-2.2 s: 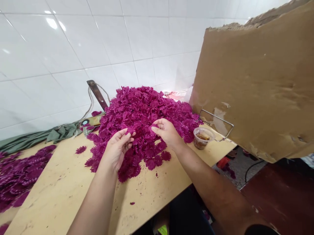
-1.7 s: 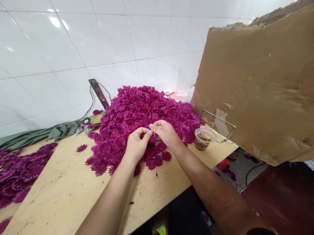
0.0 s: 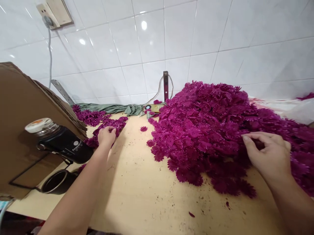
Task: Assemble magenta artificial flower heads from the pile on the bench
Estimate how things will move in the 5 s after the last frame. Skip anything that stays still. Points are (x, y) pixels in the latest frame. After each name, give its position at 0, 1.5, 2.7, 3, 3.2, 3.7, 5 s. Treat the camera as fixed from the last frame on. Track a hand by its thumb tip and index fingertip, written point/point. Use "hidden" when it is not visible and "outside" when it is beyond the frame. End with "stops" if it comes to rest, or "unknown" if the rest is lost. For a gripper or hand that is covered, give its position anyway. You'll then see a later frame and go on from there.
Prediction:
stack of magenta fabric petals: hidden hidden (204, 144) (197, 139) (193, 138) (195, 136) (210, 129)
left hand: (115, 130)/(115, 130) (225, 185)/(233, 185) (199, 151)/(201, 149) (200, 145)/(195, 141) (198, 143)/(190, 137) (198, 140)/(193, 130) (172, 116)/(172, 112)
right hand: (244, 139)/(242, 139) outside (203, 140)/(205, 145) (196, 131)/(200, 141) (189, 132)/(197, 140) (198, 134)/(199, 142) (208, 129)/(206, 124)

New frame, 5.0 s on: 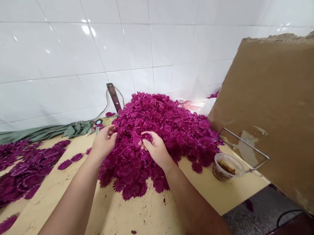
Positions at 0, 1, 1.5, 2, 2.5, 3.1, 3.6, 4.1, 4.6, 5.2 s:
stack of magenta fabric petals: (146, 138) (144, 142) (147, 143) (145, 144) (147, 142) (146, 139) (142, 134) (138, 142) (139, 143) (137, 146)
left hand: (114, 132)/(116, 128) (115, 129)/(118, 127) (148, 142)/(149, 140) (111, 125)/(112, 126) (150, 145)/(150, 138) (142, 141)/(144, 143) (137, 123)/(135, 130) (138, 141)/(132, 140) (109, 141)/(109, 139) (133, 157)/(134, 148)
right hand: (143, 140)/(143, 134) (141, 144)/(142, 146) (147, 134)/(147, 146) (141, 145)/(140, 146) (148, 138)/(147, 146) (144, 142)/(144, 136) (144, 139)/(144, 131) (139, 142)/(135, 138) (141, 143)/(139, 146) (140, 138)/(144, 148)

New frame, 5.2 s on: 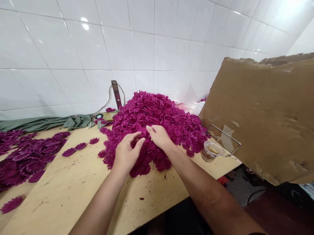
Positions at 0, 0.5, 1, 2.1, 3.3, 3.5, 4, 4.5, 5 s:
stack of magenta fabric petals: (144, 133) (134, 135) (150, 139) (153, 136) (157, 142) (154, 143) (155, 143) (162, 142) (160, 142)
left hand: (142, 138)/(142, 133) (131, 128)/(128, 130) (124, 134)/(122, 130) (134, 132)/(131, 139) unknown
right hand: (145, 127)/(149, 135) (135, 140)/(134, 134) (148, 136)/(151, 141) (150, 135)/(150, 138) (156, 139)/(160, 145) (153, 136)/(161, 145) (151, 145)/(153, 150) (161, 142)/(158, 143) (159, 135)/(161, 147)

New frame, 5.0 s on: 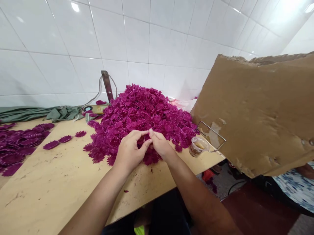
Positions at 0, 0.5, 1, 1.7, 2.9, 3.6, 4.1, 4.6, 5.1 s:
stack of magenta fabric petals: (148, 136) (146, 140) (151, 139) (156, 143) (159, 142) (152, 141) (156, 150) (158, 140) (151, 143)
left hand: (149, 140)/(149, 134) (132, 126)/(132, 130) (136, 132)/(137, 128) (114, 124)/(112, 115) (113, 126)/(113, 117) (151, 139)/(150, 141) (114, 119)/(116, 121) (147, 139)/(145, 136) (149, 139)/(150, 139)
right hand: (147, 129)/(148, 141) (143, 144)/(142, 146) (149, 134)/(155, 145) (152, 144)/(152, 146) (155, 143)/(153, 142) (153, 138)/(153, 147) (152, 149)/(156, 153) (160, 135)/(163, 144) (151, 145)/(153, 149)

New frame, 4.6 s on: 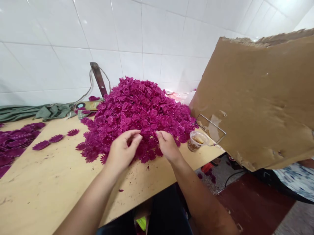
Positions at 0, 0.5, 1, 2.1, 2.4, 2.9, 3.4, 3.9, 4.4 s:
stack of magenta fabric petals: (154, 136) (146, 140) (159, 141) (153, 140) (150, 137) (148, 138) (143, 139) (138, 139) (144, 135)
left hand: (140, 136)/(139, 133) (143, 136)/(145, 136) (119, 126)/(119, 115) (152, 136)/(149, 140) (156, 140)/(152, 137) (151, 137)/(146, 142) (145, 131)/(140, 149) (136, 133)/(134, 152) (140, 132)/(141, 129)
right hand: (155, 131)/(159, 141) (145, 142)/(148, 146) (155, 145)/(154, 143) (153, 137)/(156, 143) (152, 137)/(156, 143) (145, 141)/(146, 134) (139, 142)/(142, 138) (156, 122)/(157, 126) (143, 133)/(146, 132)

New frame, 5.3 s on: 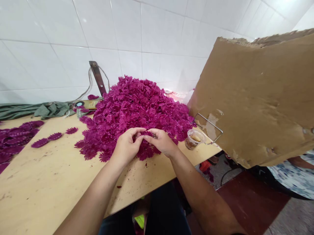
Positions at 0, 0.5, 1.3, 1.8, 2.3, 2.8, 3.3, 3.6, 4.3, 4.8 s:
stack of magenta fabric petals: (146, 134) (147, 133) (151, 139) (152, 134) (149, 133) (149, 135) (152, 137) (146, 138) stops
left hand: (142, 136)/(146, 131) (147, 134)/(148, 129) (125, 124)/(125, 117) (150, 135)/(150, 133) (150, 129)/(148, 128) (151, 129)/(151, 132) (122, 122)/(122, 113) (144, 140)/(144, 143) (140, 141)/(140, 142) (142, 139)/(143, 135)
right hand: (142, 138)/(141, 137) (146, 130)/(153, 139) (147, 138)/(148, 143) (151, 127)/(150, 138) (152, 131)/(153, 139) (150, 132)/(152, 143) (147, 138)/(149, 141) (143, 141)/(146, 140) (143, 139)/(144, 138) (147, 132)/(150, 141)

